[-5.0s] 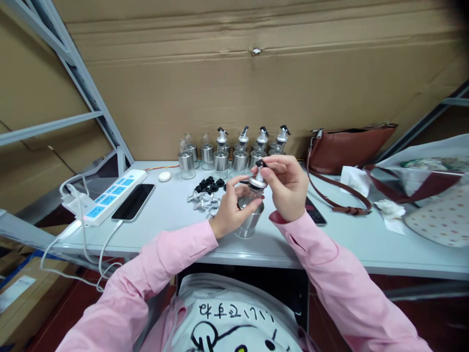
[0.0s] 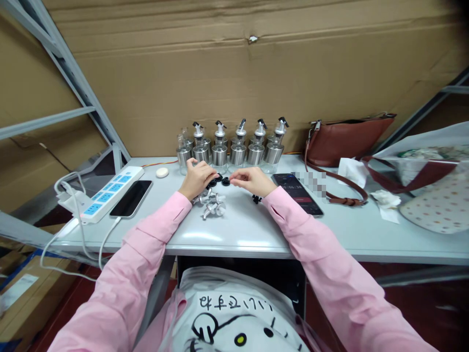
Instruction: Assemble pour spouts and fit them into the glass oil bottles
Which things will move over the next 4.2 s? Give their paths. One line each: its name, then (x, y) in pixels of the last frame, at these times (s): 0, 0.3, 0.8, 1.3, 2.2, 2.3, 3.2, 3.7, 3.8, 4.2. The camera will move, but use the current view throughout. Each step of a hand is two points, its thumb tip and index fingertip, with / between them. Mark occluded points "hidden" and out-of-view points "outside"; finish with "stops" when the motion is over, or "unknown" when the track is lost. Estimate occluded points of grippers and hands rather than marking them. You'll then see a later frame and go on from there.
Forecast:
silver spout body: hidden hidden (221, 192) (235, 173) (237, 181) (237, 182) (239, 185) stops
left hand: (219, 174)/(215, 176) (215, 170)/(214, 172) (218, 170)/(217, 173) (222, 173)/(222, 176) (236, 190)/(236, 177) (235, 189)/(239, 178) (237, 197)/(241, 182) (239, 201)/(243, 185) (239, 200)/(242, 186) (238, 197)/(239, 186)
right hand: (230, 182)/(229, 182) (222, 197)/(221, 195) (226, 192)/(227, 192) (239, 175)/(244, 174) (235, 192)/(236, 183) (235, 194)/(236, 184) (242, 183)/(237, 175) (240, 183)/(239, 177) (241, 183)/(238, 177) (257, 196)/(253, 193)

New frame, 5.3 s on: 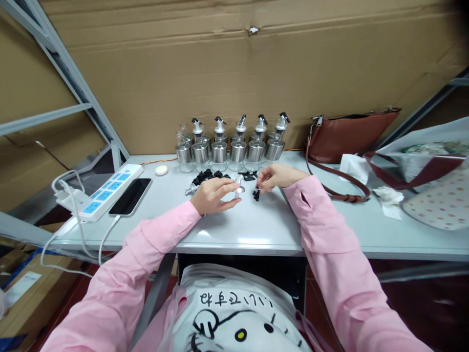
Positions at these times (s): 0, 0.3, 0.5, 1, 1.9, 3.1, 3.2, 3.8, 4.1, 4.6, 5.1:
silver spout body: (239, 187) (238, 187) (239, 187) (238, 186) (235, 183) (236, 185) (237, 184) (240, 181) (244, 177) (244, 175) (245, 172)
small black spout tip: (257, 190) (246, 175) (246, 174) (242, 173) (241, 172) (242, 173) (242, 173) (245, 171) (251, 166) (250, 164) (252, 161)
left hand: (239, 199)/(239, 187) (238, 199)/(239, 186) (240, 201)/(238, 187) (238, 200)/(237, 186) (236, 198)/(237, 182) (237, 200)/(239, 183) (237, 198)/(240, 183) (205, 169)/(210, 168) (210, 176)/(213, 173) (211, 179)/(213, 179) (214, 175)/(213, 176)
right hand: (258, 191)/(259, 187) (249, 178)/(251, 173) (250, 171)/(246, 172) (245, 171)/(243, 173) (238, 164)/(233, 172) (243, 174)/(236, 175) (241, 173)/(238, 175) (244, 170)/(237, 172) (249, 163)/(244, 169) (249, 162)/(242, 168) (251, 159)/(245, 164)

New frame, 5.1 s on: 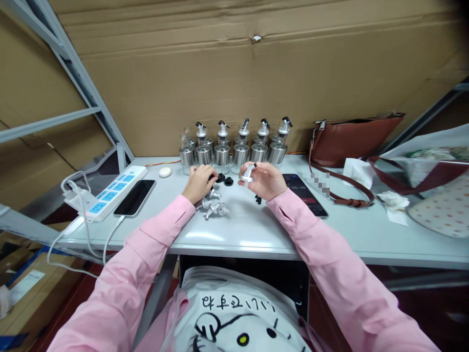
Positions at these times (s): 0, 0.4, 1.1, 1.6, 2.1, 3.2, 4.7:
silver spout body: (248, 175) (243, 180) (251, 174) (252, 167) (246, 170) (240, 175) (236, 179)
small black spout tip: (255, 164) (246, 170) (252, 165) (260, 160) (257, 164) (252, 169) (246, 176)
black round stopper: (214, 177) (227, 177) (231, 178) (232, 178) (235, 182) (232, 182) (227, 183)
left hand: (217, 177)/(216, 178) (225, 177)/(221, 178) (225, 182)/(231, 177) (228, 186)/(228, 184) (230, 189)/(228, 190) (228, 188)/(229, 179) (227, 188)/(233, 172)
right hand: (254, 162)/(249, 167) (245, 169)/(240, 173) (252, 161)/(247, 169) (259, 156)/(255, 159) (255, 160)/(250, 162) (251, 167)/(244, 166) (245, 177)/(238, 173)

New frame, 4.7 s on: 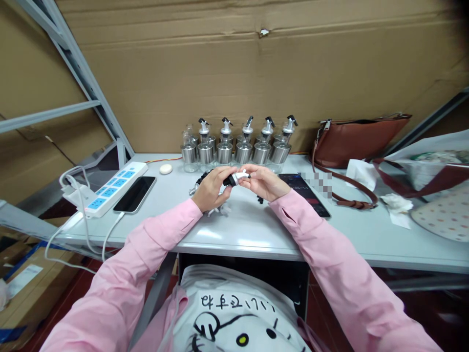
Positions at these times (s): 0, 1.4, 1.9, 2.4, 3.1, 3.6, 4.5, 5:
left hand: (229, 187)/(236, 170) (231, 186)/(228, 182) (230, 187)/(227, 185) (229, 188)/(226, 186) (229, 192)/(224, 190) stops
right hand: (248, 176)/(241, 171) (237, 187)/(237, 175) (238, 189)/(236, 176) (238, 189)/(236, 177) (239, 191)/(238, 181) (239, 192)/(242, 182) (238, 189)/(240, 183) (236, 188)/(242, 183)

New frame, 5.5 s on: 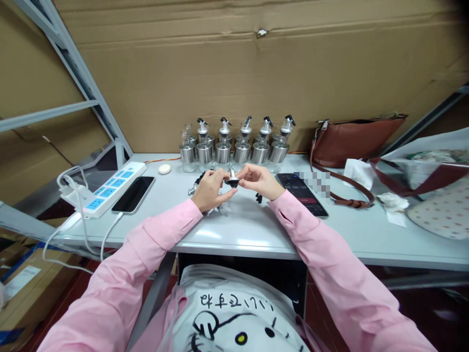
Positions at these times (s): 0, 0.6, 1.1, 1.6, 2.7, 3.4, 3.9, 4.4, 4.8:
silver spout body: (233, 177) (233, 179) (232, 180) (227, 181) (229, 187) (236, 194) stops
small black spout tip: (230, 168) (234, 171) (238, 174) (234, 175) (235, 181) (245, 189) stops
black round stopper: (233, 183) (232, 186) (225, 189) hidden (220, 191) hidden hidden hidden hidden
black spout lever cap: hidden (255, 177) (260, 177) (246, 181) (237, 188) (246, 193) (245, 194) stops
left hand: (235, 189)/(229, 182) (233, 190)/(238, 183) (224, 188)/(236, 186) (232, 191)/(229, 185) (238, 193)/(231, 184) (249, 210)/(241, 192) (247, 209)/(240, 195) (247, 210)/(239, 196) (247, 209)/(235, 192)
right hand: (236, 186)/(241, 180) (256, 174)/(253, 176) (264, 182)/(260, 181) (250, 175)/(248, 179) (239, 184)/(242, 182) (248, 186)/(248, 186) (244, 185)/(248, 186) (247, 191)/(239, 185) (247, 190)/(242, 188)

